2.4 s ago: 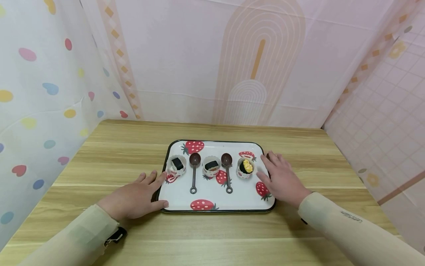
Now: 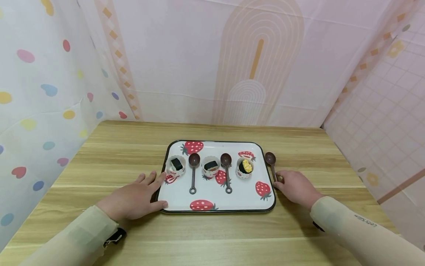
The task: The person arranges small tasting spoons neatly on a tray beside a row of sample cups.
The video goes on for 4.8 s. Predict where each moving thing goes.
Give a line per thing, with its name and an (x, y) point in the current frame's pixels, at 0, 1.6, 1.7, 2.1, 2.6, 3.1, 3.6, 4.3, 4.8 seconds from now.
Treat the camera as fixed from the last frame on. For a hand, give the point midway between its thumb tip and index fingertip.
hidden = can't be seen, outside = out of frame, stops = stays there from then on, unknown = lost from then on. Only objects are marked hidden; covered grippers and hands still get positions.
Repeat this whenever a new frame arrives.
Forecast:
small brown tasting spoon: (272, 168) (275, 163) (274, 163) (268, 163) (261, 167) (258, 169) stops
right hand: (265, 180) (264, 179) (263, 178) (257, 181) (252, 185) (249, 187) stops

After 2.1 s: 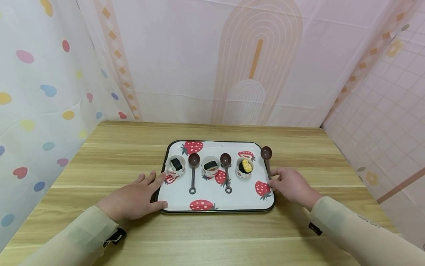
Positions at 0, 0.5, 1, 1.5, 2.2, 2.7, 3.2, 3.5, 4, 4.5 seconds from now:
small brown tasting spoon: (268, 163) (260, 167) (257, 168) (256, 169) (256, 170) (256, 169) (255, 170) (255, 170) (256, 169) hidden
right hand: (257, 181) (252, 185) (249, 187) stops

